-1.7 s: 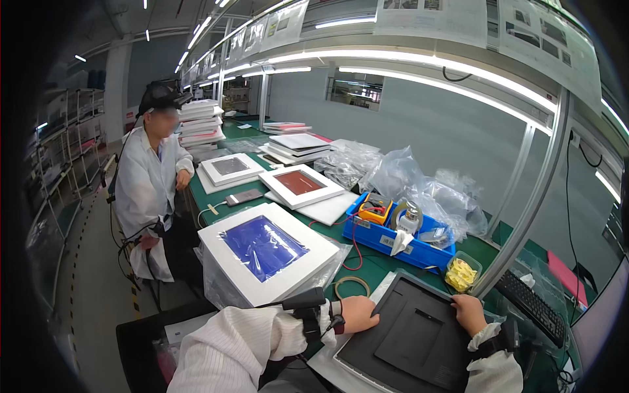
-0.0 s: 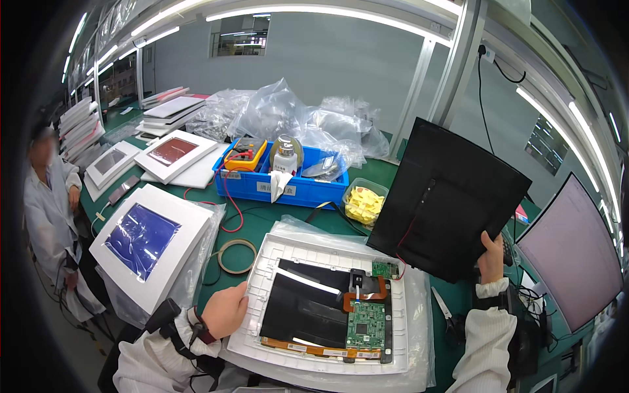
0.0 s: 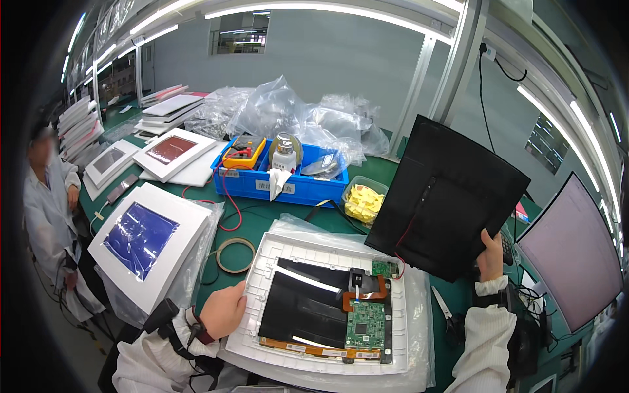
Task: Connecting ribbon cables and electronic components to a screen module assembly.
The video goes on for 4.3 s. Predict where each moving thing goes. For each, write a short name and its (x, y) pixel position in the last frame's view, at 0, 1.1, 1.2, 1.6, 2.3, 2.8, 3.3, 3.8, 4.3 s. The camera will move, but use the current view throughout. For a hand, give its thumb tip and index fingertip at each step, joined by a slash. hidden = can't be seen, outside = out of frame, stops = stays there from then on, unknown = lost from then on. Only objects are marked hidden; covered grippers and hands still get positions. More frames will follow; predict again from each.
roll of black tape with long yellow-backed tail: (235, 255) (240, 258) (236, 256) (238, 257) (300, 194) (382, 207) (272, 252) (272, 254) (274, 257)
left hand: (246, 299)/(246, 288) (274, 210)/(273, 208) (259, 209)/(259, 206) (228, 232)/(224, 229) (291, 205)/(290, 210) (359, 216)/(381, 202) (369, 314)/(386, 300) (365, 319)/(365, 315) (365, 325)/(363, 324)
right hand: (484, 229)/(483, 216) (495, 253)/(497, 245) (487, 257)/(490, 249) (442, 255)/(448, 241) (442, 245)/(443, 235) (421, 258)/(420, 253) (387, 310)/(381, 309) (378, 323)/(374, 318) (375, 327)/(375, 323)

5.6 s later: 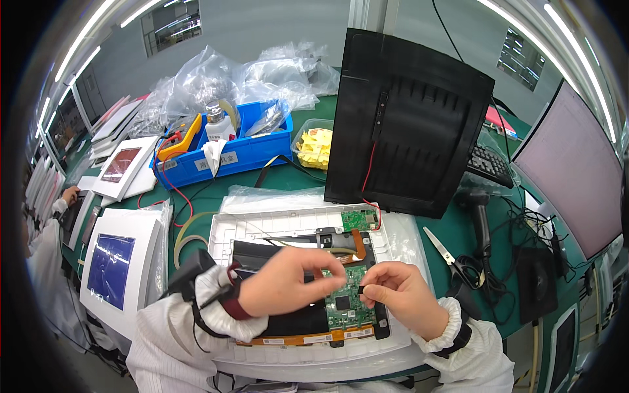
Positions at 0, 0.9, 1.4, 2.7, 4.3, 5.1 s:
short piece of black tape: (362, 289) (354, 304) (352, 297) (366, 276) (370, 257) (358, 219)
left hand: (338, 281)/(339, 274) (346, 309)/(350, 305) (344, 301)/(346, 299) (327, 273)/(329, 272) (352, 261)/(363, 253) (340, 226)/(350, 218)
right hand: (366, 289)/(358, 283) (359, 303)/(353, 300) (357, 302)/(356, 294) (376, 282)/(373, 280) (381, 260)/(380, 255) (362, 217)/(364, 220)

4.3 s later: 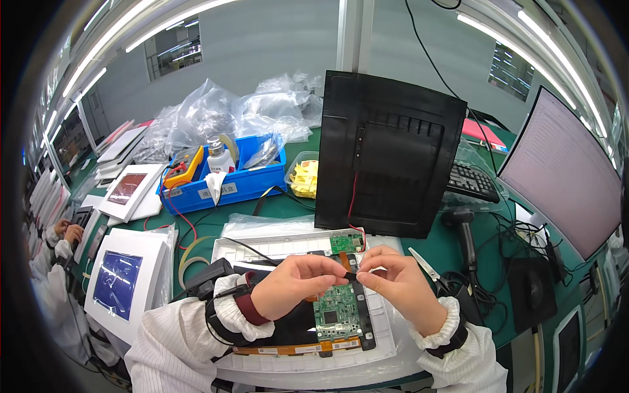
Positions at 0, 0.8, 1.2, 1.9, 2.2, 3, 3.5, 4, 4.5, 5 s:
roll of black tape with long yellow-backed tail: (199, 257) (199, 257) (199, 257) (199, 257) (199, 257) (199, 257) (199, 257) (279, 270) (196, 257) (205, 252)
short piece of black tape: (351, 276) (341, 243) (347, 243) (342, 250) (342, 251) (345, 250) (343, 250) (344, 252) (339, 252) (339, 252)
left hand: (334, 279)/(345, 273) (326, 250)/(335, 243) (316, 248)/(325, 242) (329, 262)/(335, 254) (329, 262)/(335, 254) (338, 270)/(343, 253) (335, 270)/(338, 254) (289, 231)/(290, 228) (301, 279)/(299, 273) (308, 292)/(304, 282)
right hand: (360, 278)/(359, 274) (346, 241)/(349, 244) (351, 240)/(356, 238) (350, 248)/(354, 246) (349, 249)/(354, 247) (353, 246)/(356, 245) (362, 259)/(352, 251) (364, 261)/(351, 253) (365, 256)/(355, 251) (333, 298)/(330, 299)

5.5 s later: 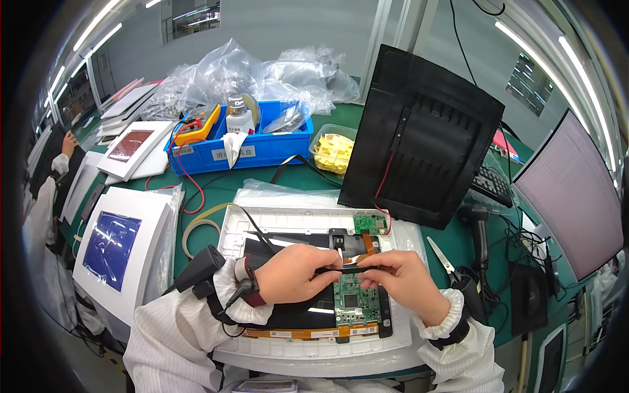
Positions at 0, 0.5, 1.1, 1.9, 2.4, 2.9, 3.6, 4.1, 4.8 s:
roll of black tape with long yellow-backed tail: (218, 218) (215, 220) (215, 220) (240, 196) (223, 212) stops
short piece of black tape: hidden hidden hidden (358, 287) (350, 301) (348, 303) (348, 297) stops
left hand: (336, 278)/(335, 273) (337, 276)/(337, 275) (336, 279)/(335, 277) (310, 225)/(311, 206) (344, 306)/(344, 300) (342, 308)/(342, 305) (335, 309)/(338, 304) (336, 300)/(338, 296) (333, 301)/(339, 295)
right hand: (366, 275)/(358, 267) (356, 279)/(353, 269) (346, 279)/(345, 275) (363, 288)/(358, 285) (356, 303)/(351, 299) (353, 304)/(348, 302) (353, 296)/(354, 288) (351, 302)/(352, 294) (351, 302)/(352, 296)

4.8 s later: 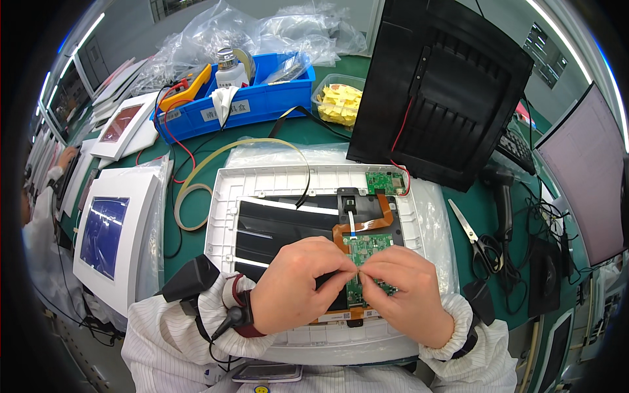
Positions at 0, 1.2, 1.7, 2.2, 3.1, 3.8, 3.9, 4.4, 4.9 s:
short piece of black tape: (359, 270) (451, 230) (438, 223) (436, 226) (432, 236) (391, 216) stops
left hand: (343, 278)/(351, 271) (333, 84)/(332, 83) (335, 85)/(338, 86) (330, 81)/(331, 82) (391, 229)/(393, 227) (373, 209)/(366, 209) (373, 210)/(367, 208) (374, 216)/(369, 211) (368, 211)/(362, 208)
right hand: (365, 279)/(366, 272) (438, 240)/(430, 239) (428, 230)/(420, 229) (426, 232)/(418, 232) (421, 236)/(420, 235) (387, 218)/(395, 222) (386, 218)/(394, 222) (387, 222)/(394, 225) (389, 225)/(394, 229)

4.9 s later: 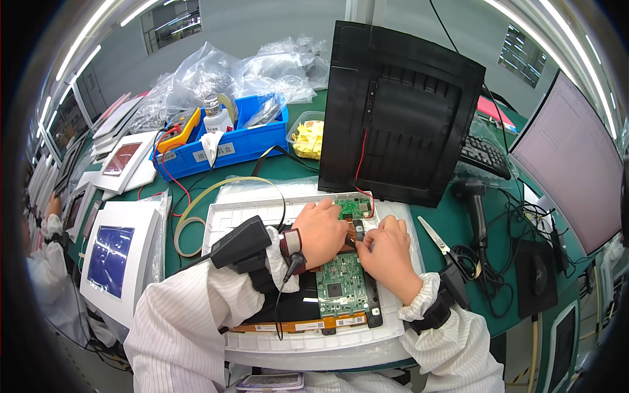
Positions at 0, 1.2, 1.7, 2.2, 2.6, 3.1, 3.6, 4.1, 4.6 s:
roll of black tape with long yellow-backed tail: (200, 211) (196, 190) (168, 235) (179, 223) (186, 222) (190, 224) (193, 224) (192, 218) (222, 145)
left hand: (341, 234)/(335, 232) (268, 197)/(271, 191) (278, 252)/(304, 223) (298, 266)/(300, 259) (301, 273)/(300, 270) (306, 285)/(304, 281) (303, 285)/(304, 283) (305, 280)/(304, 285) (235, 159)/(228, 149)
right hand: (361, 245)/(367, 248) (372, 236)/(383, 231) (342, 238)/(328, 251) (332, 258)/(321, 255) (332, 266)/(325, 262) (317, 281)/(320, 275) (315, 282)/(321, 280) (322, 283)/(323, 285) (323, 277)/(318, 274)

